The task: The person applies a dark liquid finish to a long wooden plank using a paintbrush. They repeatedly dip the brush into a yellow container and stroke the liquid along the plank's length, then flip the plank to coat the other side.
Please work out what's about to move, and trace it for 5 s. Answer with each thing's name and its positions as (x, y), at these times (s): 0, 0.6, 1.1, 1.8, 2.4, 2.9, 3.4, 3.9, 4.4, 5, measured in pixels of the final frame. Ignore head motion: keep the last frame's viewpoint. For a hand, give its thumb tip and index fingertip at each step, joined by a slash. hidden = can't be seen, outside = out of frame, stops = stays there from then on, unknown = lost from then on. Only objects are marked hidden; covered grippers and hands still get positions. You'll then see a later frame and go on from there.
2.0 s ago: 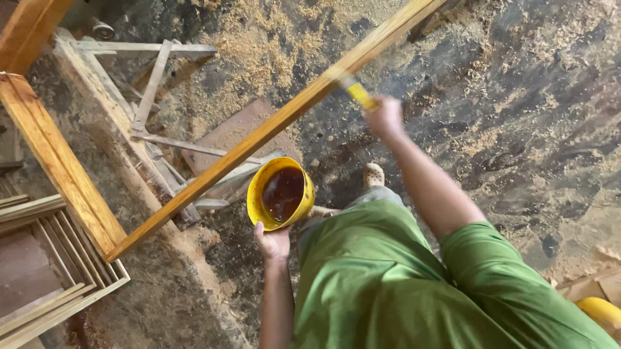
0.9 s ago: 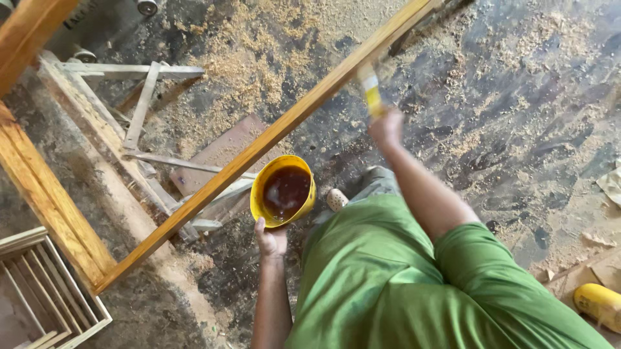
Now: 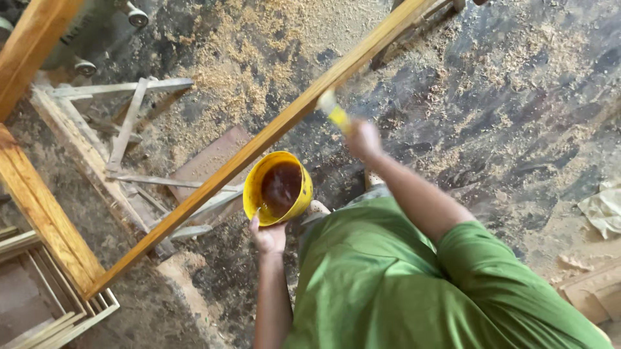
yellow plastic container: (278, 189) (297, 180) (291, 179) (285, 180) (309, 163) (347, 149) (357, 147) (370, 128) (381, 133) (377, 140)
yellow-handled paintbrush: (337, 114) (366, 88) (404, 60) (332, 130) (366, 90) (385, 78) (463, 14) (430, 82) (412, 122) (416, 131)
left hand: (253, 218)/(259, 199) (273, 207)/(279, 189) (264, 204)/(274, 191) (261, 201)/(264, 179) (286, 189)/(292, 171) (327, 178)/(326, 161) (336, 175)/(336, 161) (351, 155)/(333, 132) (369, 150)/(346, 121) (357, 156)/(345, 132)
right hand: (355, 130)/(358, 131) (371, 108)/(371, 104) (396, 85)/(396, 81) (341, 138)/(340, 128) (382, 104)/(381, 98) (403, 90)/(400, 80) (456, 39)/(461, 30) (456, 91)/(448, 83) (431, 116)/(438, 116) (440, 138)/(440, 136)

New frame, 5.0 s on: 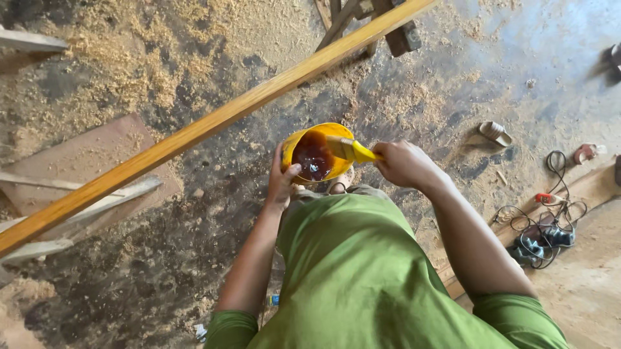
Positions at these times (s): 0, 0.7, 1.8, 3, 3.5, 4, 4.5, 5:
yellow plastic container: (316, 153) (309, 145) (359, 113) (375, 111) (363, 118) (349, 102) (379, 80) (421, 70)
yellow-handled paintbrush: (356, 150) (364, 112) (390, 55) (457, 27) (356, 75) (410, 35) (458, 14) (429, 37)
left hand: (298, 167)/(284, 141) (288, 166)/(276, 140) (355, 137)/(333, 118) (374, 134)/(351, 116) (357, 143)/(339, 124) (332, 121)/(325, 106) (362, 96)/(354, 86) (415, 86)/(399, 77)
right hand: (377, 159)/(375, 157) (377, 129)/(374, 118) (402, 74)/(398, 74) (444, 41)/(438, 43) (364, 89)/(363, 85) (409, 62)/(409, 58) (461, 32)/(460, 24) (444, 52)/(441, 39)

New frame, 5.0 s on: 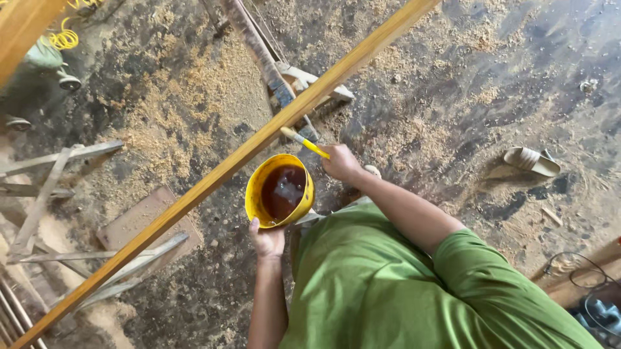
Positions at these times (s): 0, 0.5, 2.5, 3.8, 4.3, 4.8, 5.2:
yellow plastic container: (279, 191) (298, 188) (293, 179) (416, 115) (400, 117) (388, 115) (370, 122)
yellow-handled paintbrush: (307, 143) (375, 83) (359, 91) (448, 94) (454, 90) (446, 87) (427, 94)
left hand: (255, 220)/(261, 199) (275, 217)/(279, 196) (269, 204)/(275, 186) (408, 131)/(371, 112) (383, 136)/(360, 124) (366, 133)/(350, 119) (347, 141)/(332, 126)
right hand: (327, 154)/(321, 142) (380, 102)/(380, 101) (370, 110)/(372, 104) (470, 85)/(465, 87) (492, 89)/(467, 86) (482, 96)/(460, 86) (458, 105)/(439, 92)

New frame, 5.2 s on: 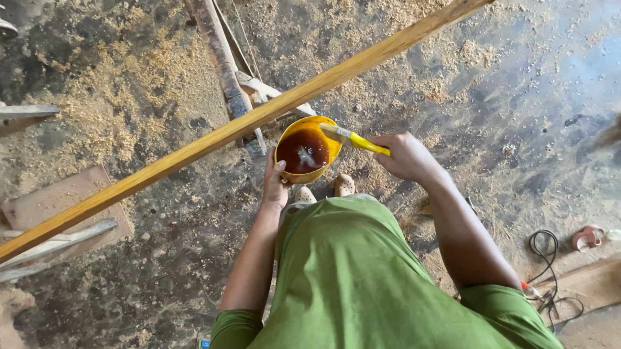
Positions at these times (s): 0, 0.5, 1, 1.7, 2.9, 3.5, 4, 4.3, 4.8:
yellow plastic container: (309, 150) (284, 156) (289, 159) (361, 125) (362, 130) (348, 141) (336, 149) (333, 152) (330, 160)
yellow-handled paintbrush: (355, 140) (342, 125) (447, 52) (424, 63) (500, 25) (466, 47) (382, 90) (443, 57) (448, 65)
left hand: (283, 165)/(274, 146) (260, 178)/(261, 156) (266, 180)/(271, 161) (339, 143)/(338, 127) (343, 149)/(336, 131) (329, 162)/(323, 142) (315, 173)/(313, 155) (313, 178)/(312, 159) (310, 184)/(309, 166)
right hand: (378, 156)/(366, 140) (354, 147)/(352, 133) (449, 76)/(448, 68) (435, 83)/(431, 75) (490, 45)/(489, 38) (454, 62)/(454, 58) (393, 108)/(391, 105) (433, 78)/(430, 80) (444, 83)/(441, 73)

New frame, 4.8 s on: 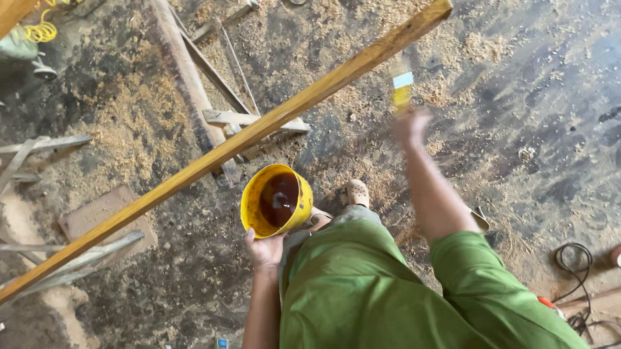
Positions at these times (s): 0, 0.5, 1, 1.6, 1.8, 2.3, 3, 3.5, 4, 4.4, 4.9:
yellow plastic container: (277, 201) (268, 204) (236, 220) (201, 240) (199, 249) (185, 255) (172, 258) (158, 269) (163, 279) (161, 289) (163, 286)
yellow-handled paintbrush: (402, 91) (389, 78) (259, 167) (255, 162) (229, 189) (306, 140) (296, 144) (180, 215) (213, 189) (172, 212) (175, 213)
left hand: (250, 229)/(258, 206) (242, 235)/(250, 211) (211, 250)/(221, 226) (178, 271)/(190, 247) (174, 279)/(187, 256) (161, 289)/(173, 262) (147, 292)/(161, 263) (137, 298)/(149, 277) (143, 306)/(156, 287) (140, 316)/(155, 295) (142, 313)/(156, 291)
right hand: (399, 110)/(397, 99) (388, 98)/(386, 97) (270, 179)/(271, 167) (262, 178)/(265, 176) (243, 201)/(244, 191) (300, 162)/(301, 158) (289, 161)/(293, 157) (194, 225)/(197, 214) (216, 203)/(217, 201) (181, 225)/(183, 217) (180, 226)/(188, 219)

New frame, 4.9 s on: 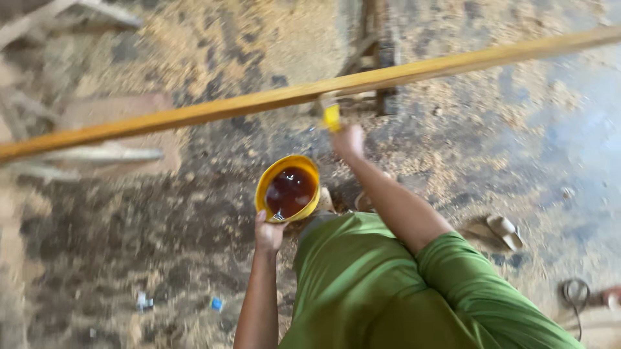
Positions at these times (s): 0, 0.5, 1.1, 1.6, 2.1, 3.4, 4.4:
yellow plastic container: (287, 189) (328, 166) (472, 113) (597, 66) outside outside outside
yellow-handled paintbrush: (332, 114) (434, 93) (570, 67) outside outside outside outside
left hand: (261, 211)/(269, 195) (299, 180)/(305, 169) (452, 118)/(446, 109) (586, 56)/(565, 60) outside outside outside
right hand: (332, 130)/(339, 127) (435, 110)/(435, 99) (569, 86)/(570, 75) outside outside outside outside

